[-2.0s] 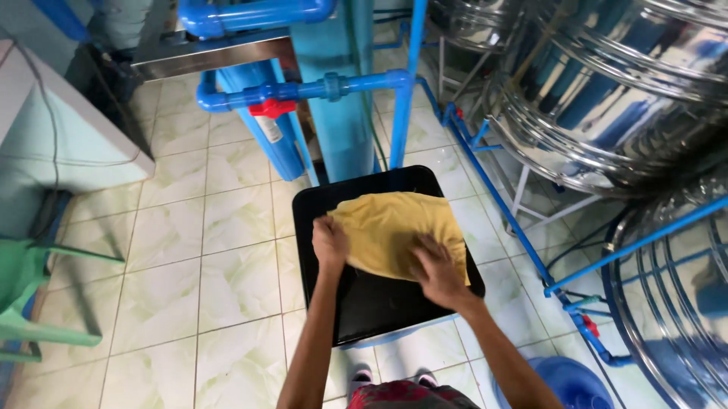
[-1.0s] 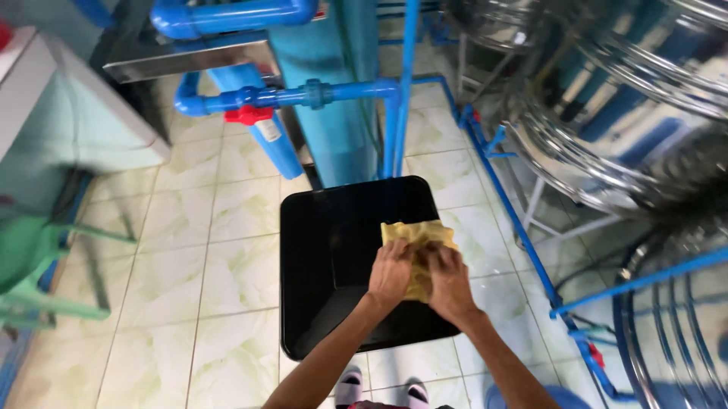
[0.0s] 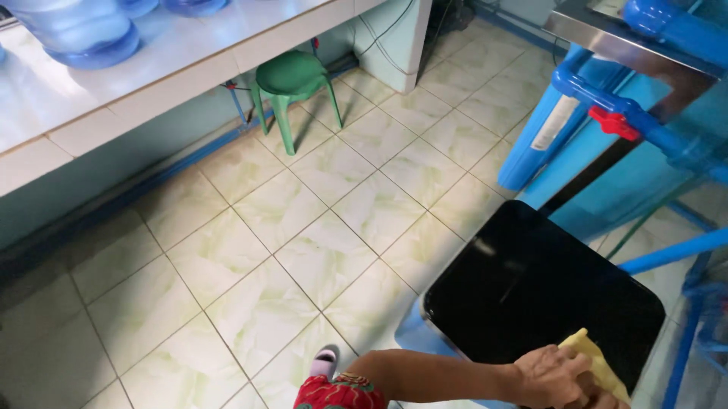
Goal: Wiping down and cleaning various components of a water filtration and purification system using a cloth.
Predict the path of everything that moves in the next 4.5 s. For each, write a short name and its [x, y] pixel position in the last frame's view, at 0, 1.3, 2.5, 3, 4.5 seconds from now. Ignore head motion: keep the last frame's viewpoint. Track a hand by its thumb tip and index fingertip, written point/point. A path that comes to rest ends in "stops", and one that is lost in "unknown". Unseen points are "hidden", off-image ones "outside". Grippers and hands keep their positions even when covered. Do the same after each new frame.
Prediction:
yellow cloth: [594, 364] [560, 215] [548, 338] [485, 333] [460, 387]
left hand: [567, 404]/[574, 399] [540, 221]/[551, 214] [527, 329]/[535, 335] [468, 320]/[476, 332] [433, 358]/[437, 363]
right hand: [566, 366]/[593, 365] [542, 236]/[548, 224] [506, 325]/[528, 332] [451, 312]/[471, 330] [429, 341]/[423, 337]

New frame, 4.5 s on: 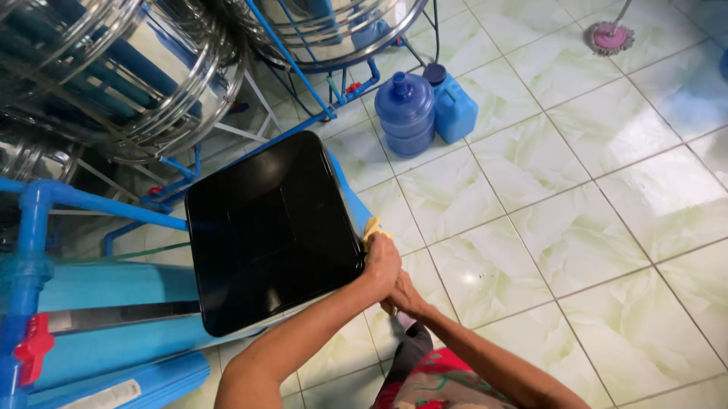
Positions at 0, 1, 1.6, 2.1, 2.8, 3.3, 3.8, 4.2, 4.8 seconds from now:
yellow cloth: [373, 231] [318, 150] [327, 154] [269, 147] [235, 197] [233, 194] [231, 191] [275, 151] [222, 163]
left hand: [382, 262]/[381, 256] [339, 159]/[337, 160] [311, 137]/[308, 136] [253, 146]/[250, 146] [250, 172]/[249, 179] [237, 171]/[237, 176] [244, 178]/[240, 181] [290, 136]/[288, 139] [251, 155]/[246, 159]
right hand: [377, 276]/[380, 283] [330, 183]/[329, 168] [318, 152]/[318, 157] [267, 151]/[266, 157] [277, 196]/[270, 200] [251, 191]/[252, 194] [232, 173]/[235, 177] [301, 146]/[294, 150] [248, 148]/[230, 154]

